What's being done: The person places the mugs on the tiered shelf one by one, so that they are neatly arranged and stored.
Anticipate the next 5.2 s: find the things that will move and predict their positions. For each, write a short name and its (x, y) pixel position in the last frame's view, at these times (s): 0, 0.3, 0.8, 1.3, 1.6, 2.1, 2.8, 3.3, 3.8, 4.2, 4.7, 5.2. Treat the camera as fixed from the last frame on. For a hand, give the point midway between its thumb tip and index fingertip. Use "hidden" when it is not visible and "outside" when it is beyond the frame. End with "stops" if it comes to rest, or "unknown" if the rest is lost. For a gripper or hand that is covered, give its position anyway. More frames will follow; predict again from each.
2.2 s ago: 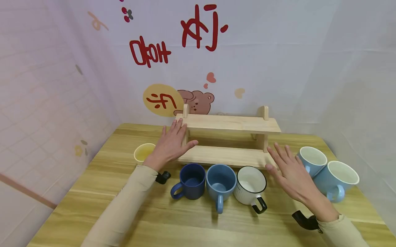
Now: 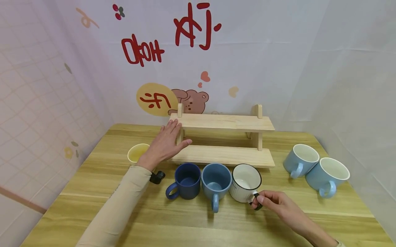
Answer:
white mug with black rim and handle: (246, 183) (247, 181) (260, 152) (263, 123) (260, 114) (254, 110) stops
right hand: (258, 203) (263, 198) (277, 171) (274, 138) (268, 127) (260, 118) (257, 117) (262, 117) (273, 125) (269, 143) (255, 168) (244, 188)

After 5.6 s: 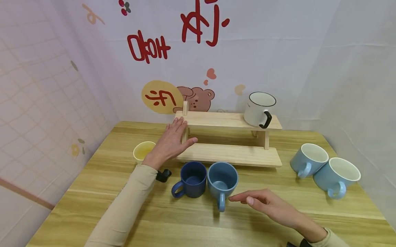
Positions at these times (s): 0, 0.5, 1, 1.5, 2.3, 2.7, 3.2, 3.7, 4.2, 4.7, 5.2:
steel blue mug: (222, 180) (222, 180) (223, 181) (224, 178) (231, 157) (232, 144) (232, 126) (234, 113) (232, 107) stops
right hand: (241, 200) (227, 203) (221, 207) (235, 200) (243, 179) (244, 166) (242, 144) (241, 127) (236, 116) stops

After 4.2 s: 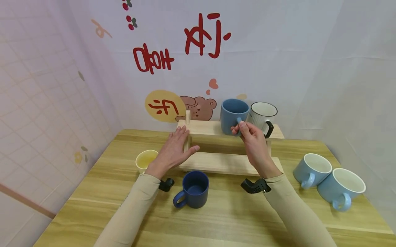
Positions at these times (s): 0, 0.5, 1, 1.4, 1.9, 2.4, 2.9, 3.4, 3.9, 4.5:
right hand: (238, 126) (238, 122) (237, 124) (235, 124) (240, 132) (243, 151) (257, 168) (265, 172) (264, 177) (264, 177)

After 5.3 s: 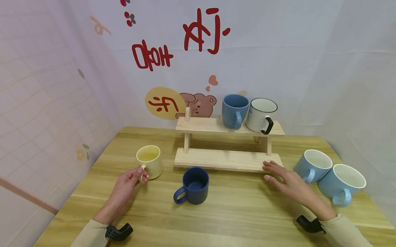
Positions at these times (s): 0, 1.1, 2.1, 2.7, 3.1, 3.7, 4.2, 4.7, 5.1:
pale yellow mug: (150, 162) (177, 127) (203, 112) (208, 114) stops
left hand: (143, 174) (168, 140) (201, 121) (208, 121) (210, 121) (210, 121) (199, 129) (186, 151) (178, 167)

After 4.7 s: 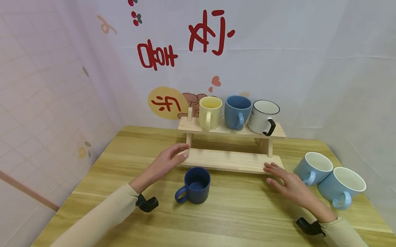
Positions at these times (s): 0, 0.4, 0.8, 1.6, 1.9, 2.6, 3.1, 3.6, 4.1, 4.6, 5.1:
navy blue mug: (197, 185) (197, 185) (197, 185) (199, 185) (197, 183) (199, 158) (200, 148) stops
left hand: (188, 150) (179, 166) (178, 184) (186, 198) (184, 195) (193, 173) (200, 162) (203, 160) (203, 159) (197, 159) (186, 156)

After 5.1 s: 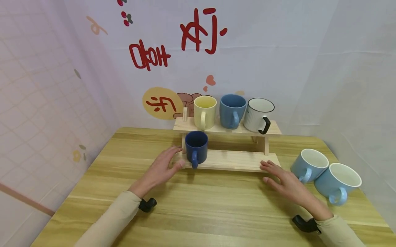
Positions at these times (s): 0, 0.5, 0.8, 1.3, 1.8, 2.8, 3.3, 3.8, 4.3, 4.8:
light blue mug with white interior: (309, 165) (309, 165) (309, 165) (309, 165) (309, 165) (309, 165) (309, 165) (309, 165) (308, 161) (303, 157)
right hand: (262, 175) (262, 174) (262, 174) (282, 170) (312, 178) (314, 180) (306, 173) (305, 175) (308, 172) (304, 172)

